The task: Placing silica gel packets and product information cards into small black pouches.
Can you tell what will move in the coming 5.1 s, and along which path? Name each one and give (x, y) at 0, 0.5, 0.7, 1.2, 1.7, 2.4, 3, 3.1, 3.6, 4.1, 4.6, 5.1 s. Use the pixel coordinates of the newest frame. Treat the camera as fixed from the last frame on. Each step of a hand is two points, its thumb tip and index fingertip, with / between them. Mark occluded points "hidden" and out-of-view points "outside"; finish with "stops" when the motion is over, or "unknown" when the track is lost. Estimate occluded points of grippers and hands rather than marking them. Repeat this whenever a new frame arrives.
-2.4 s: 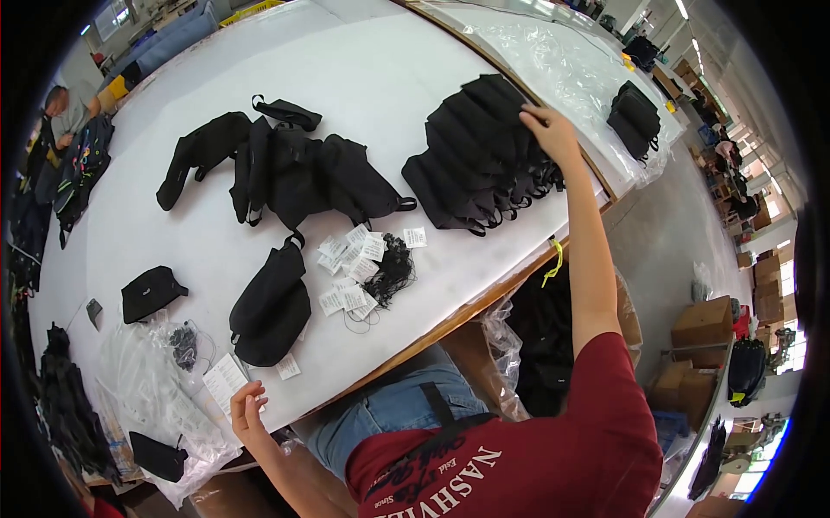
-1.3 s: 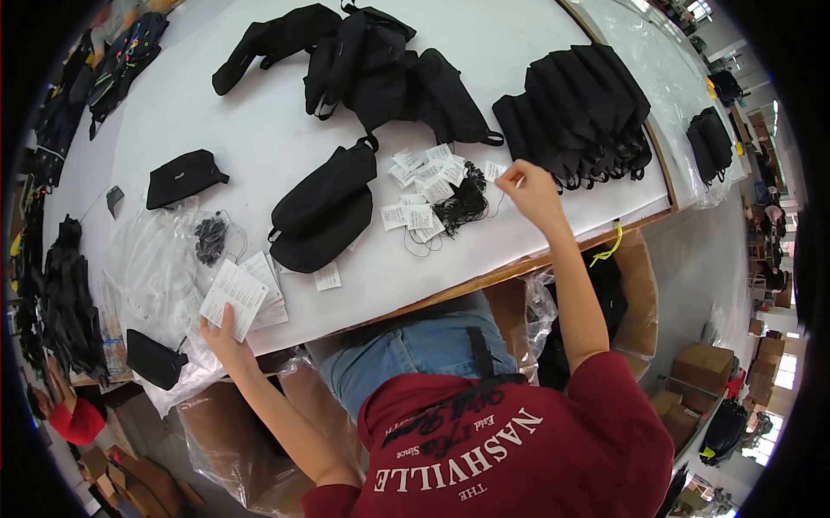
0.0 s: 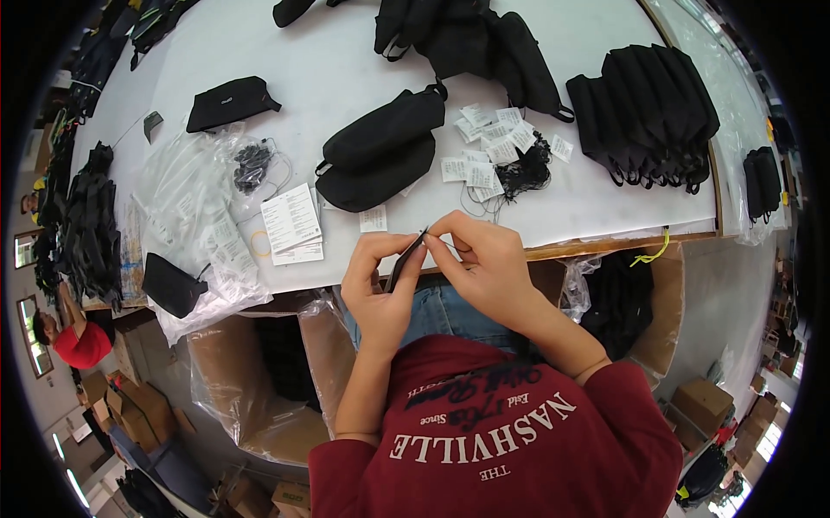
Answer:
black and white product card: (405, 262) (416, 306) (426, 307) (455, 260) (465, 262) hidden hidden hidden (489, 191) stops
black zippered pouch with loop: (381, 132) (381, 132) (381, 132) (387, 128) (406, 157) (434, 185) (444, 214) (451, 214) (448, 228) (427, 230) (456, 243) (477, 232)
black zippered pouch with loop: (384, 177) (384, 177) (384, 177) (394, 168) (397, 130) (378, 170) stops
left hand: (421, 251)/(410, 239) (415, 276)/(416, 276) (414, 280)/(413, 279) (383, 188)/(370, 141) (338, 170)/(365, 144) (425, 183)/(421, 177) (388, 212)/(385, 173) (383, 216)/(372, 170) (338, 204)/(294, 152) (330, 205)/(306, 162) (405, 314)/(331, 206) (418, 281)/(384, 213)
right hand: (430, 242)/(438, 237) (432, 286)/(437, 278) (431, 291)/(434, 276) (461, 269)/(470, 269) (471, 266)/(479, 263) (476, 205)/(477, 176) (460, 216)/(471, 204) (463, 217)/(474, 205) (476, 224)/(492, 220) (483, 240)/(501, 229) (491, 254)/(510, 245) (513, 253)/(532, 244)

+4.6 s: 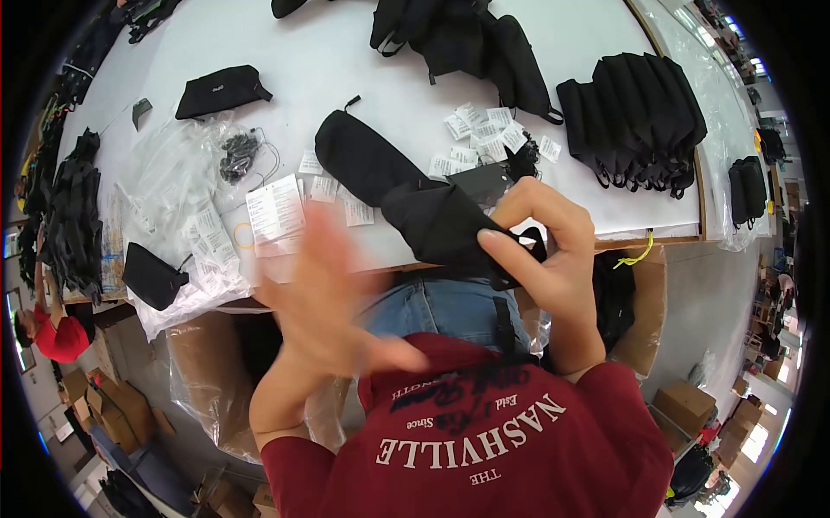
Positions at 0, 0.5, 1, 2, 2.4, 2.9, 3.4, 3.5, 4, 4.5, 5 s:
black zippered pouch with loop: (451, 229) (474, 216) (458, 224) (390, 255) (396, 269) (396, 276) (401, 286) (401, 286) (405, 289) (406, 269) (407, 302)
left hand: (399, 299)/(329, 183) (410, 269)/(378, 200) (406, 281)/(347, 189) (399, 275)/(381, 236) (393, 275)/(394, 269) (378, 279)/(379, 267) (385, 303)/(375, 294) (388, 307)/(378, 298) (400, 325)/(388, 310) (411, 300)/(384, 247) (393, 294)/(410, 276)
right hand: (487, 241)/(505, 232) (508, 241)/(527, 233) (490, 237)/(510, 231) (425, 289)/(421, 274) (429, 292)/(428, 283) (425, 291)/(426, 283) (428, 297)/(425, 285) (429, 297)/(426, 286) (425, 303)/(426, 295) (433, 274)/(436, 267) (515, 239)/(473, 192)

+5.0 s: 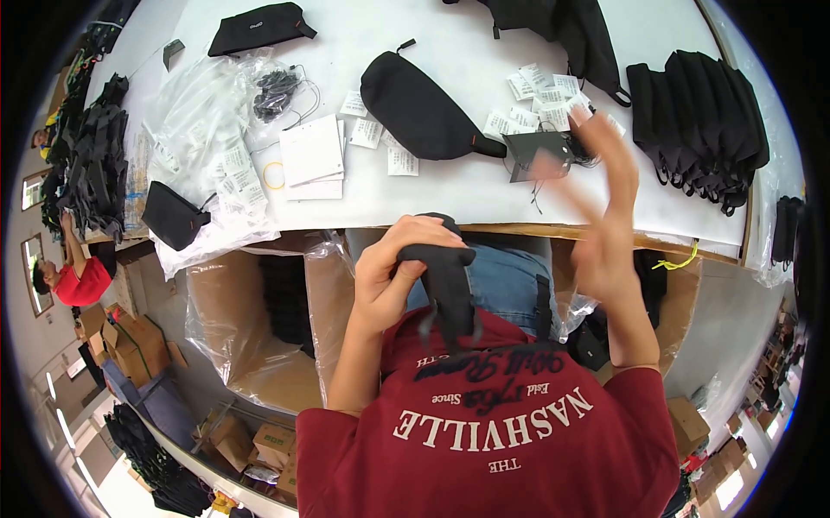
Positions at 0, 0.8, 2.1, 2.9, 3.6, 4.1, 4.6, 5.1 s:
black zippered pouch with loop: (445, 276) (445, 232) (483, 215) (463, 243) (433, 210) (442, 184) (429, 186) (427, 187)
left hand: (429, 260)/(450, 242) (404, 218)/(381, 160) (444, 279)/(426, 239) (424, 281)/(398, 251) (336, 200)/(373, 167) (420, 216)/(432, 193) (409, 216)/(424, 196) (410, 220)/(425, 202)
right hand: (578, 226)/(536, 161) (486, 225)/(484, 205) (499, 239)/(502, 236) (502, 264)/(513, 263) (484, 245)/(475, 171) (482, 238)/(489, 171) (462, 251)/(472, 194) (463, 250)/(472, 200)

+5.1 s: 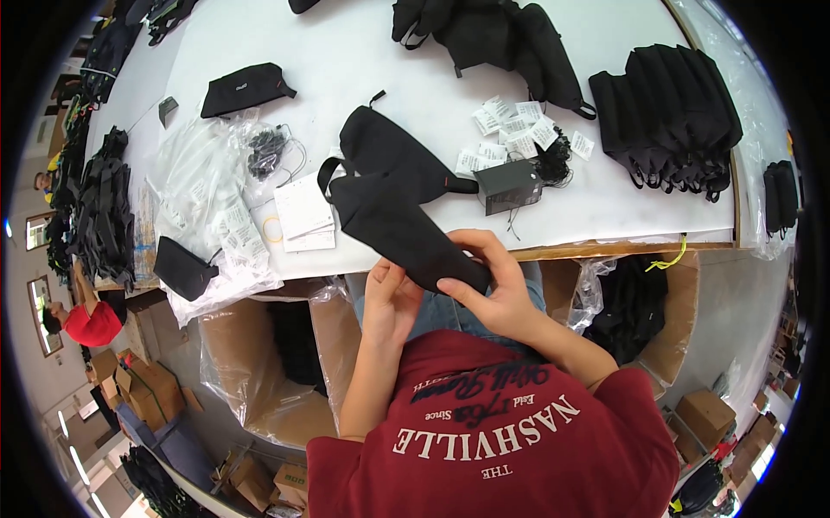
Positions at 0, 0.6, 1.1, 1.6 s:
black zippered pouch with loop: (405, 233) (410, 257) (416, 278) (414, 288)
left hand: (393, 263)/(406, 246) (415, 278)/(420, 264) (415, 307)/(424, 299) (420, 315)/(426, 310)
right hand: (442, 286)/(444, 240) (457, 283)/(452, 264) (455, 293)/(453, 282) (458, 304)/(456, 296)

